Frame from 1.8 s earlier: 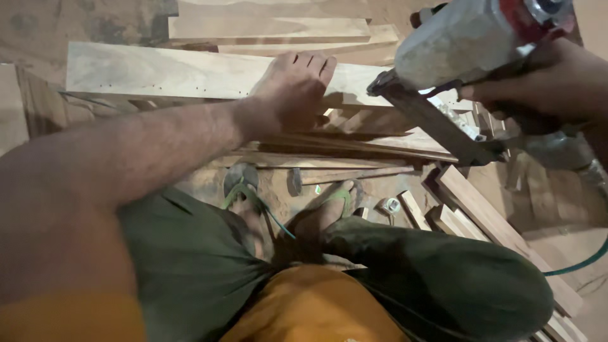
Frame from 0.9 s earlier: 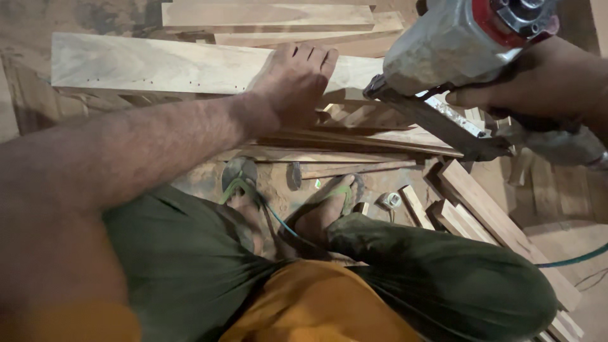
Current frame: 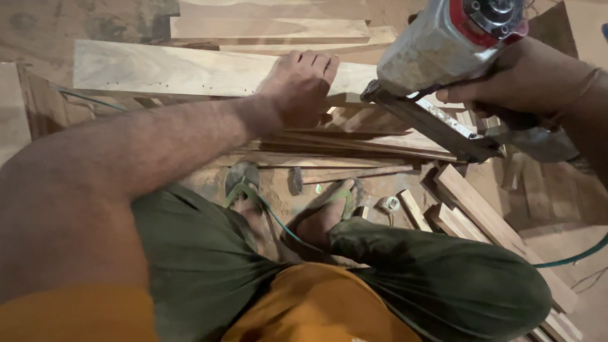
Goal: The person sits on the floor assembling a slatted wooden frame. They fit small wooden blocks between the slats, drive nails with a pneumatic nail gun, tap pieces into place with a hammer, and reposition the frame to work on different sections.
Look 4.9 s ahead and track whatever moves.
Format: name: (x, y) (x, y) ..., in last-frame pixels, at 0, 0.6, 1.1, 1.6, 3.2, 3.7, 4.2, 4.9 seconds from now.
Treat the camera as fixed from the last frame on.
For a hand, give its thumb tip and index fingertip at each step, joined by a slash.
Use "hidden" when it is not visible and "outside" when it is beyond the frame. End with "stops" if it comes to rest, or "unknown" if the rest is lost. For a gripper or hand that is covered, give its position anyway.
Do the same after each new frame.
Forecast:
slatted wooden frame: (277, 99) (304, 88) (328, 89) (335, 77) (357, 88) (383, 74) stops
pneumatic nail gun: (458, 74) (480, 61) (528, 74) (463, 171) (474, 189) (478, 179) stops
small wooden block: (362, 213) (362, 213) (362, 213) hidden hidden (380, 186) (372, 113) (374, 103)
left hand: (330, 110)/(330, 57) (354, 95)/(358, 48) (374, 98)/(368, 53) (396, 90)/(389, 35) (373, 91)/(353, 82) (373, 84)/(385, 33) stops
right hand: (443, 100)/(449, 86) (469, 86)/(490, 78) (502, 97)/(502, 69) (460, 185)/(472, 181) (412, 182)/(420, 176) (375, 188)/(380, 196) (388, 121)/(383, 115) (388, 108)/(380, 109)

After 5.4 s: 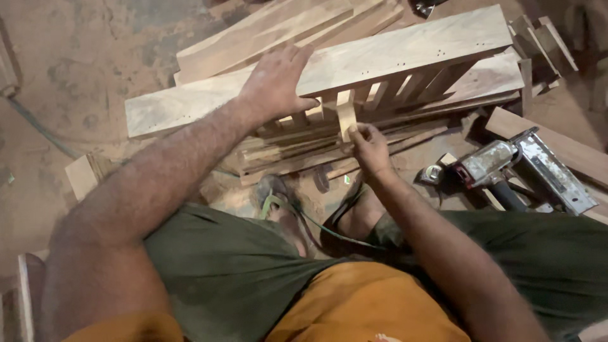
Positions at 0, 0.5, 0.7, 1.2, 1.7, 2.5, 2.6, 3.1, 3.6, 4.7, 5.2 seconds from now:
small wooden block: (347, 121) (347, 126) (350, 119) (351, 108) (356, 101) stops
left hand: (314, 105)/(308, 46) (319, 104)/(313, 46) (319, 105)/(314, 46) (335, 97)/(316, 47) (336, 101)/(315, 49) (335, 96)/(319, 41) (335, 96)/(320, 41) (334, 102)/(320, 41) (314, 87)/(323, 45) (331, 99)/(322, 107) (347, 104)/(358, 102)
right hand: (349, 122)/(346, 123) (347, 121)/(344, 125) (354, 116)/(351, 122) (350, 98)/(343, 104) (359, 90)/(350, 97) (346, 106)/(349, 106) (347, 108)/(347, 103) (346, 108)/(347, 106) (345, 113)/(347, 108) (348, 109)/(348, 106) (346, 106)/(346, 103)

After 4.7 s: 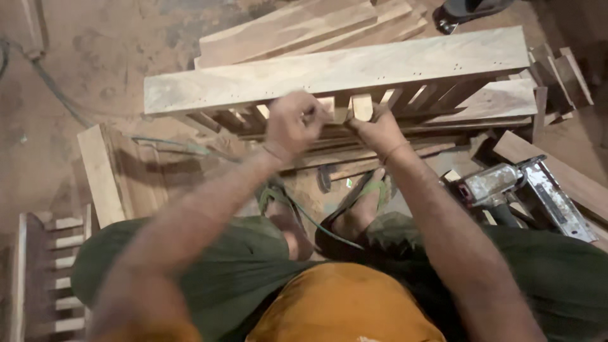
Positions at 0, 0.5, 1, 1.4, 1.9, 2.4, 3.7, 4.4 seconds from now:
pneumatic nail gun: (513, 194) (513, 194) (513, 194) (513, 194) (500, 196) (503, 194) (567, 35) (428, 28)
small wooden block: (361, 107) (362, 109) (364, 110) (363, 112) (361, 111) (365, 99) (367, 99) (375, 99)
left hand: (329, 107)/(320, 114) (348, 113)/(361, 112) (359, 114)/(370, 112) (358, 116)/(370, 112) (357, 112)/(375, 109) (369, 91)/(379, 101) (372, 92)/(385, 93) (382, 89)/(387, 100)
right hand: (349, 118)/(349, 115) (347, 115)/(348, 111) (406, 157)/(420, 151) (504, 209)/(528, 202) (481, 189)/(500, 182) (490, 196)/(505, 189) (561, 59)/(569, 54) (457, 40)/(463, 36)

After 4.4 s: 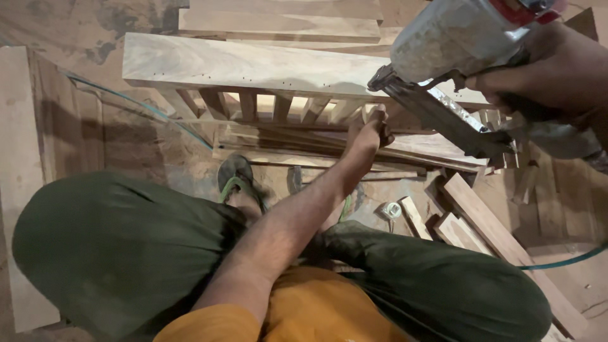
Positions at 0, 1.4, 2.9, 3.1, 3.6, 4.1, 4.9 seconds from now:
slatted wooden frame: (309, 92) (309, 92) (316, 92) (315, 89) (331, 89) (329, 81) (336, 101)
pneumatic nail gun: (475, 71) (478, 83) (462, 69) (456, 66) (516, 192) (465, 213) (402, 240)
small wooden block: (373, 113) (374, 120) (325, 31) (322, 30) (321, 25) (341, 34) (321, 69)
left hand: (382, 106)/(383, 117) (388, 138)/(390, 143) (313, 51)/(309, 38) (313, 44)/(309, 34) (326, 40)/(306, 24) (339, 79)/(324, 32) (317, 101)/(306, 56)
right hand: (474, 87)/(477, 85) (467, 87)/(468, 83) (454, 79)/(463, 81) (447, 76)/(470, 82) (505, 206)/(500, 189) (468, 243)/(477, 236) (418, 174)/(431, 150)

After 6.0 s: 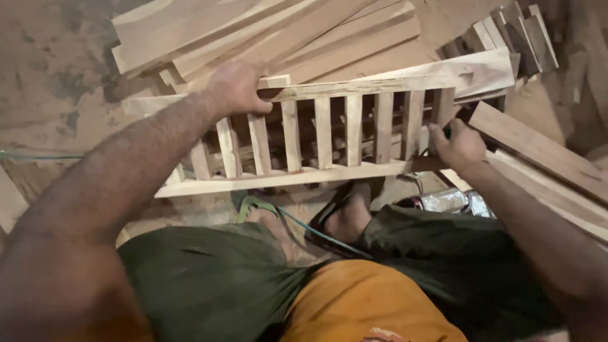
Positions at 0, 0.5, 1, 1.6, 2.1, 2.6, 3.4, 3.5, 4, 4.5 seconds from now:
wooden-handled hammer: hidden hidden (360, 189) (332, 202) (400, 112) (416, 93) (381, 106) (381, 100) (365, 115) (381, 120)
left hand: (267, 107)/(258, 79) (271, 111)/(268, 80) (264, 117)/(266, 87) (271, 114)/(267, 83) (269, 112)/(267, 85) (270, 115)/(268, 89) (269, 116)/(266, 89) (271, 116)/(268, 86) (270, 115)/(264, 91) (271, 117)/(270, 85)
right hand: (428, 124)/(447, 128) (415, 139)/(432, 120) (335, 170)/(329, 163) (345, 199)/(332, 186) (421, 134)/(412, 110) (422, 122)/(412, 97) (402, 126)/(393, 101) (395, 123)/(390, 97) (383, 133)/(370, 105) (393, 134)/(391, 111)

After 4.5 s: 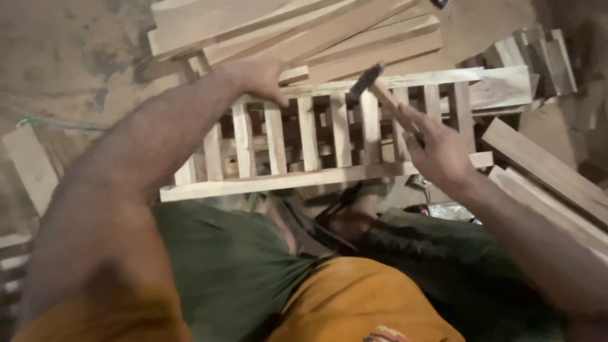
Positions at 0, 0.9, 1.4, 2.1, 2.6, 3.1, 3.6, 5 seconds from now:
slatted wooden frame: (321, 131) (322, 131) (318, 132) (319, 118) (321, 118) stops
small wooden block: (294, 75) (287, 93) (293, 105) (358, 177) (405, 140) (402, 137) (402, 135) (408, 132)
wooden-handled hammer: (397, 112) (409, 213) (399, 208) (447, 198) stops
left hand: (285, 108)/(287, 77) (276, 114)/(274, 88) (283, 128)/(280, 97) (338, 180)/(353, 154) (330, 134)/(326, 97) (386, 127)/(373, 76) (386, 125)/(374, 76) (386, 129)/(377, 83)
right hand: (406, 134)/(407, 110) (376, 207)/(372, 194) (358, 207)/(364, 197) (359, 175)/(350, 176) (407, 132)/(401, 141) (403, 135)/(398, 142) (407, 127)/(398, 132) (410, 125)/(402, 135)

